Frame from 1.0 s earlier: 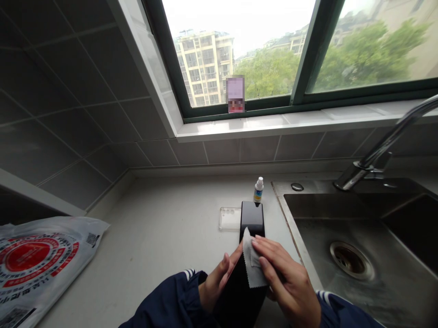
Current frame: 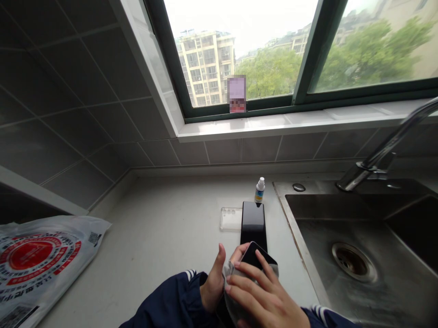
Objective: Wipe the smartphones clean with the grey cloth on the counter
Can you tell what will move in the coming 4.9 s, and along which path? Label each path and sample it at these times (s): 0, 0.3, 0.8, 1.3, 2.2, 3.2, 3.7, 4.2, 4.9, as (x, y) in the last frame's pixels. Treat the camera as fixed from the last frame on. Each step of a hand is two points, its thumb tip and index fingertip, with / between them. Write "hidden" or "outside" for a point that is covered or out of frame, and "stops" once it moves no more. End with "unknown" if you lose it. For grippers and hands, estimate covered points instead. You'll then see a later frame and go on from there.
lavender smartphone: (248, 281) (246, 282) (240, 293) (239, 280) (233, 284) (235, 284) (235, 283) (233, 277) (230, 266)
grey cleaning cloth: (233, 290) (231, 290) (255, 279) (257, 261) (257, 262) (254, 264) (256, 257) (250, 264) (235, 295)
left hand: (223, 240)/(256, 245) (223, 240)/(253, 255) (230, 248)/(265, 259) (222, 239)/(252, 237) (226, 237)/(266, 259) (225, 240)/(260, 254) (226, 238)/(262, 253) (224, 237)/(258, 248) (222, 233)/(251, 238)
right hand: (238, 318)/(227, 289) (235, 320)/(226, 291) (262, 271)/(251, 253) (271, 257)/(260, 237) (260, 281)/(254, 241) (249, 303)/(254, 234) (265, 258)/(256, 235) (264, 273)/(253, 243) outside/(232, 288)

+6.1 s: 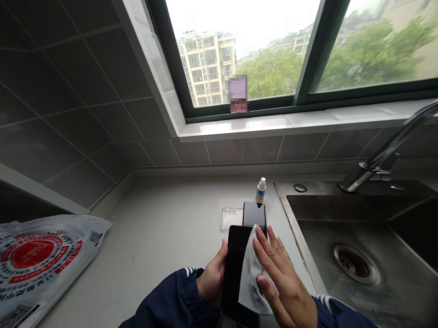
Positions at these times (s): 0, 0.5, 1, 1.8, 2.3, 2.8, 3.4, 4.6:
lavender smartphone: (241, 274) (239, 280) (240, 286) (236, 295) (231, 297) (233, 293) (233, 268) (222, 262)
grey cleaning cloth: (255, 275) (253, 274) (264, 271) (263, 287) (259, 285) (264, 271) (249, 264) (267, 255)
left hand: (228, 239)/(260, 246) (230, 241)/(265, 257) (229, 241)/(264, 262) (229, 242)/(271, 275) (228, 243)/(270, 275) (228, 240)/(267, 268) (220, 236)/(262, 270) (211, 238)/(240, 249)
right hand: (260, 277)/(255, 242) (261, 278)/(261, 237) (269, 258)/(259, 240) (271, 259)/(250, 242) (270, 284)/(250, 247) (266, 269)/(254, 253) (264, 275)/(246, 257) (268, 262)/(259, 250)

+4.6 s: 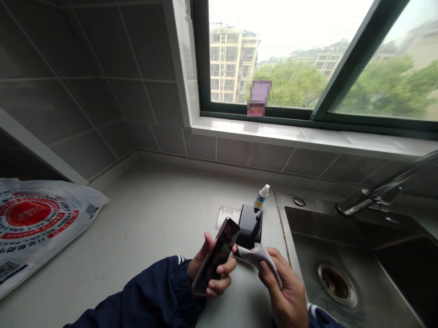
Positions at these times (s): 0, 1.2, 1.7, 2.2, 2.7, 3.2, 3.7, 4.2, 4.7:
lavender smartphone: (216, 258) (231, 267) (235, 255) (234, 276) (233, 279) (236, 270) (232, 259) (228, 256) (232, 272)
grey cleaning cloth: (261, 260) (244, 241) (220, 271) (240, 247) (251, 240) (230, 258) (223, 282) (236, 262) (251, 244)
left hand: (208, 232)/(235, 249) (219, 233)/(241, 231) (214, 229)/(241, 230) (217, 239)/(248, 244) (221, 244)/(249, 244) (215, 233)/(247, 238) (207, 227)/(241, 230) (206, 225)/(236, 226) (218, 238)/(244, 235)
right hand: (261, 266)/(253, 253) (246, 278)/(242, 248) (223, 322)/(216, 281) (236, 285)/(233, 253) (248, 274)/(248, 244) (225, 299)/(222, 265) (219, 323)/(216, 298) (243, 287)/(233, 268) (249, 272)/(250, 241)

